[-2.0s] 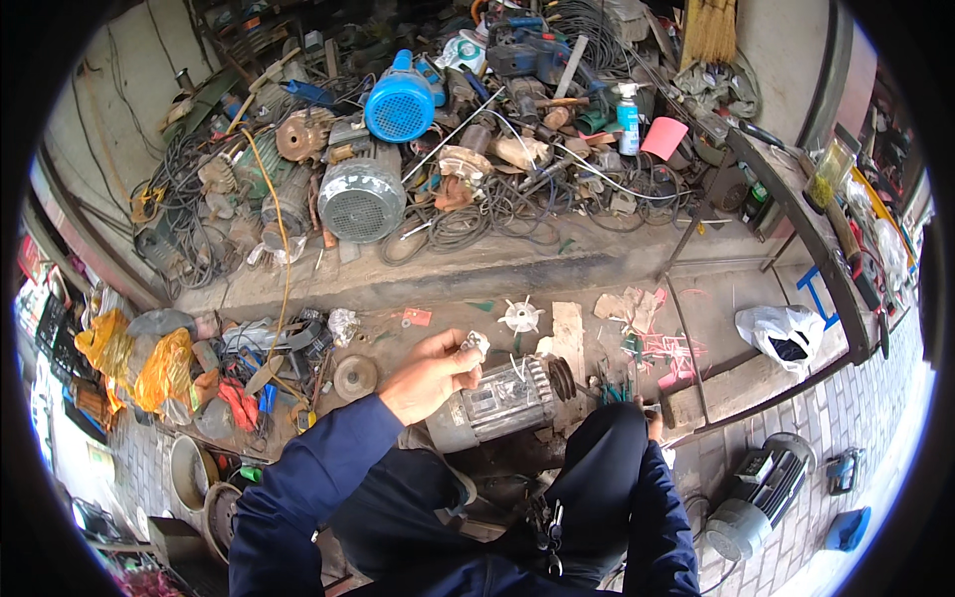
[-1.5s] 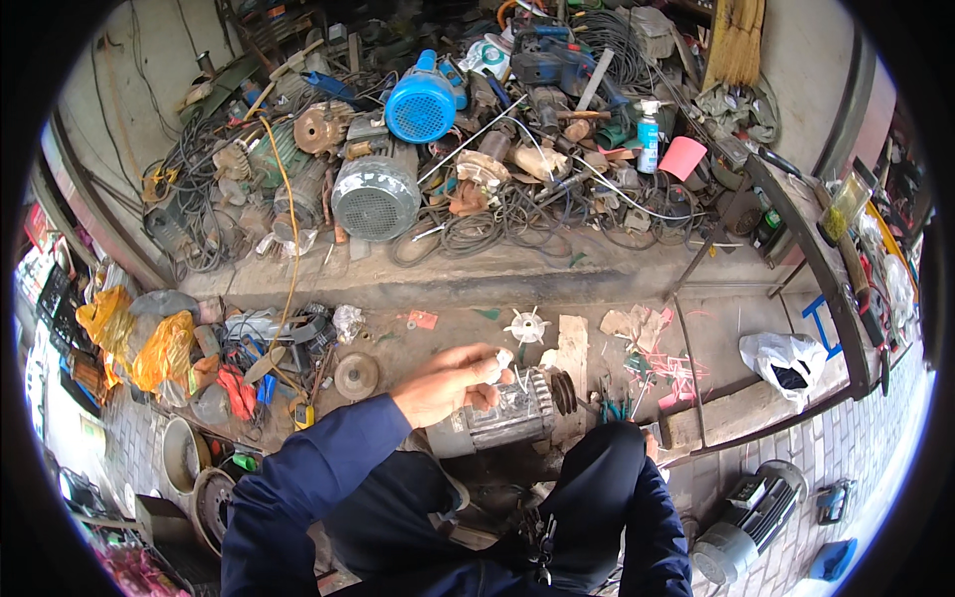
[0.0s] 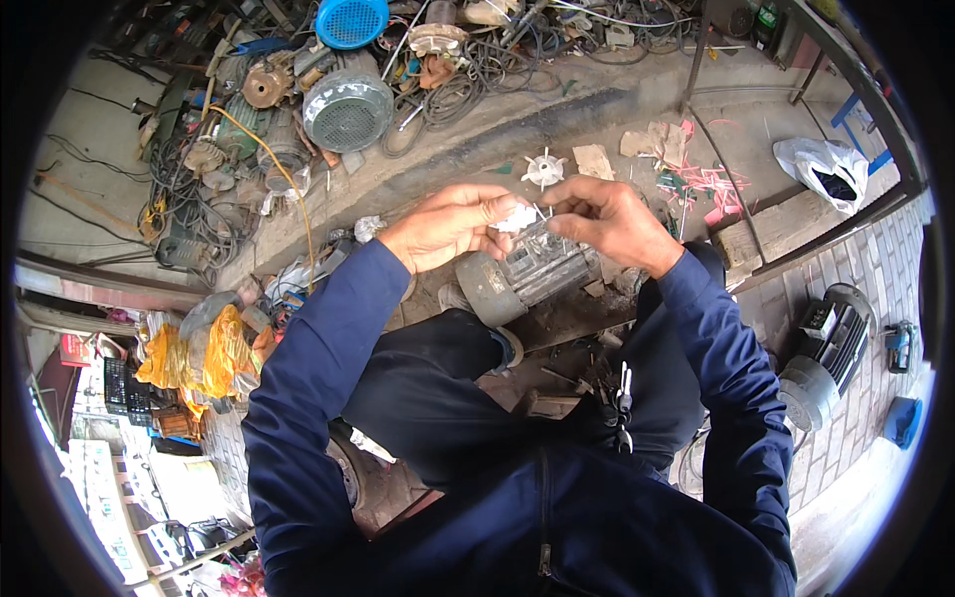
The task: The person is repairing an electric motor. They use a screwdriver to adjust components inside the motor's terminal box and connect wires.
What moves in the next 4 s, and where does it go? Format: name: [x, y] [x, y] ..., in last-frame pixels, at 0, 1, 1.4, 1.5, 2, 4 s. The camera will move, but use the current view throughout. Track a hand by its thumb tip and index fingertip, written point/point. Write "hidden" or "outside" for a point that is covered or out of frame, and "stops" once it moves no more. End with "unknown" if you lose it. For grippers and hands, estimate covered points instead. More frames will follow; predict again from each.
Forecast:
left hand: [504, 199]/[521, 209] [499, 207]/[525, 216] [514, 210]/[529, 207] [522, 217]/[526, 206] [522, 222]/[517, 203] unknown

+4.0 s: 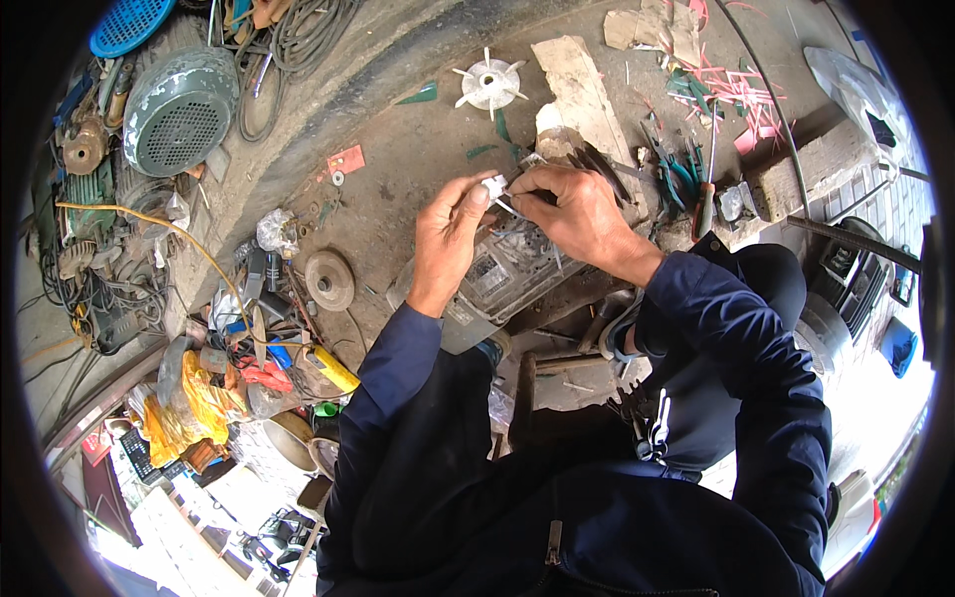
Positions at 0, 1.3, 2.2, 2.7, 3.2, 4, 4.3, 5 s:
white terminal block: hidden [355, 170] [276, 223] [247, 331] [251, 314] [263, 308] stops
blue and silver capacitor with wires: hidden [705, 273] [705, 273] [689, 261] [684, 279] [706, 284] stops
right hand: [520, 199]/[518, 190] [482, 187]/[485, 173] [694, 306]/[700, 303] [702, 246]/[709, 255] [690, 262]/[684, 273] [686, 295]/[698, 286] [686, 295]/[698, 287] [678, 290]/[695, 289]

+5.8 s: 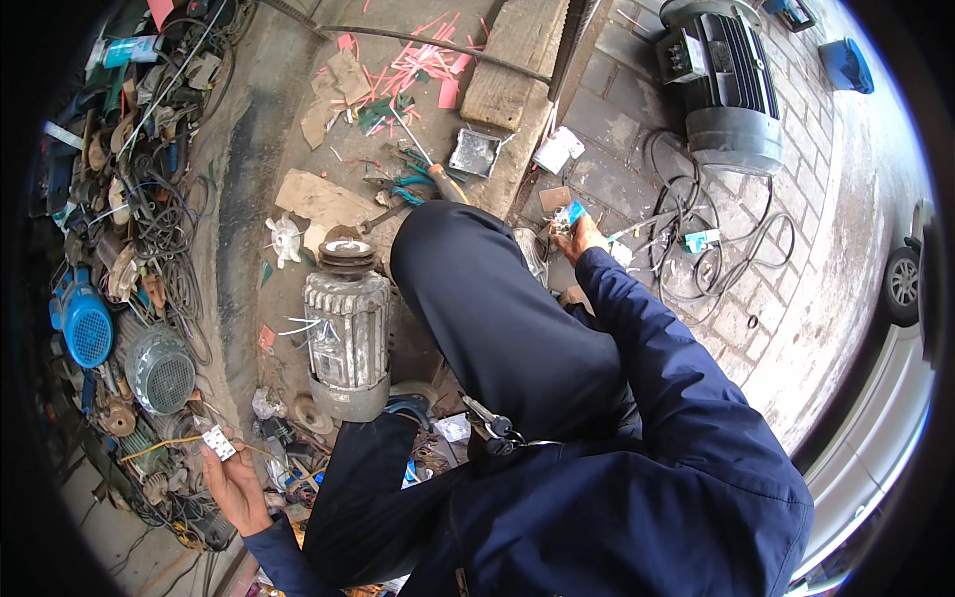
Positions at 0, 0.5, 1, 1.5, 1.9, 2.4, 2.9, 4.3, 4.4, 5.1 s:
right hand: [557, 237]/[576, 224] [559, 241]/[578, 229] [562, 237]/[581, 229] [575, 232]/[576, 215] [577, 229]/[574, 215] [586, 211]/[582, 209] [599, 205]/[594, 206] stops

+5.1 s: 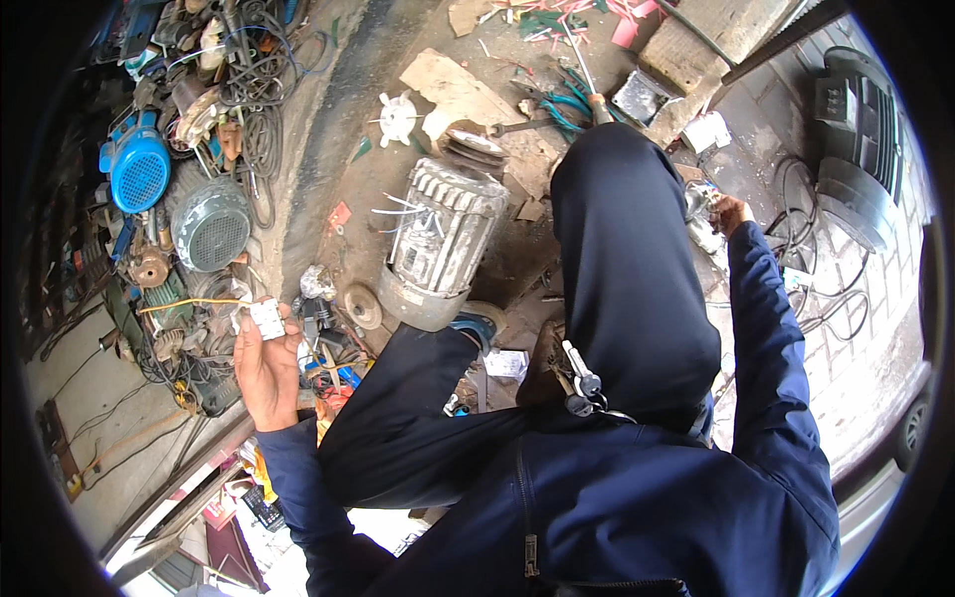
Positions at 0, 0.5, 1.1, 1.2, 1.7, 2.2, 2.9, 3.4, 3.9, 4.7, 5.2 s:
right hand: [719, 203]/[714, 199] [716, 198]/[712, 203] [703, 197]/[707, 191] [697, 200]/[706, 195] [686, 207]/[711, 199] [684, 204]/[706, 196] [707, 208]/[701, 194] [717, 213]/[704, 194] [710, 228]/[705, 207] [698, 233]/[720, 222] [693, 233]/[716, 223]

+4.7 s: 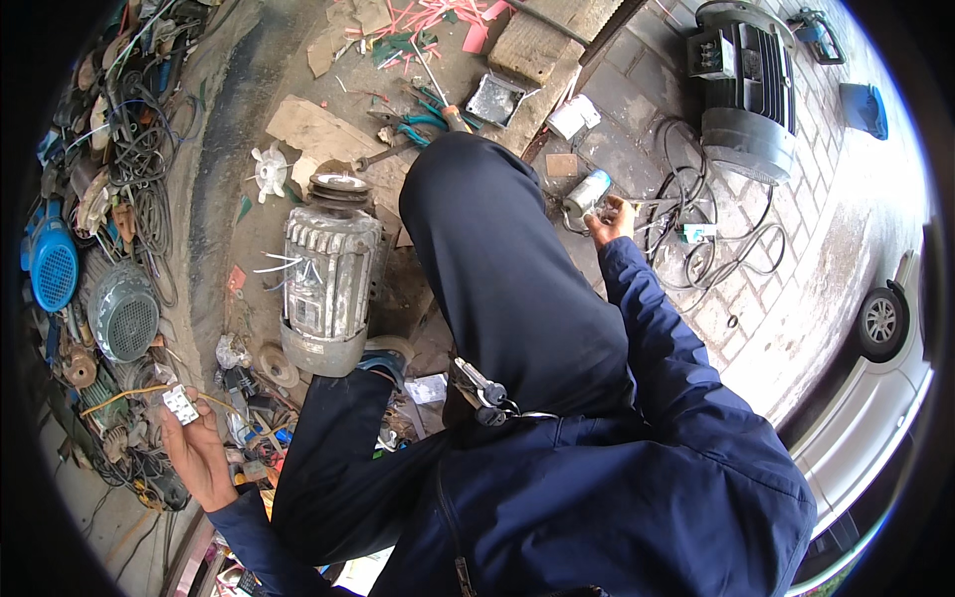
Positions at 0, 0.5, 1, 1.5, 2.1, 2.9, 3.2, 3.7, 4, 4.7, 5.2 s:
right hand: [586, 216]/[607, 200] [581, 217]/[603, 202] [577, 217]/[601, 202] [576, 217]/[601, 201] [576, 218]/[600, 203] [576, 218]/[602, 201] [585, 220]/[601, 203] [591, 222]/[593, 213] stops

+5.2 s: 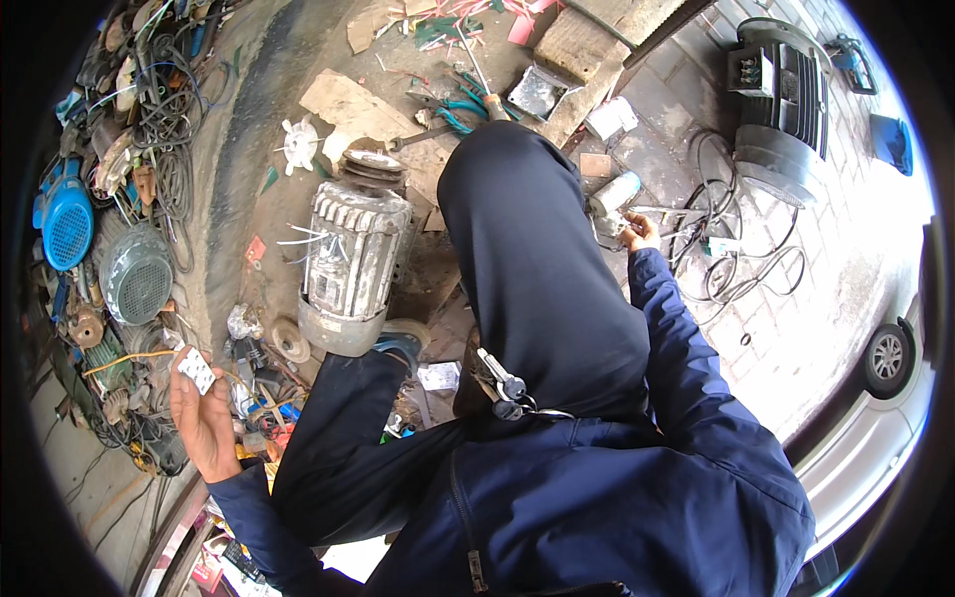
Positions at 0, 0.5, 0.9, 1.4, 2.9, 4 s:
white terminal block: [197, 370] [207, 362] [212, 357] [226, 344] [303, 237] [296, 237]
left hand: [185, 379]/[185, 348] [196, 376]/[195, 343] [213, 370]/[203, 338] [236, 361]/[215, 330] [291, 241]/[303, 227] [292, 245]/[295, 230]
right hand: [625, 231]/[624, 214] [637, 222]/[636, 205] [637, 223]/[635, 209] [627, 209]/[632, 196] [321, 228]/[321, 223] [320, 232]/[320, 228]

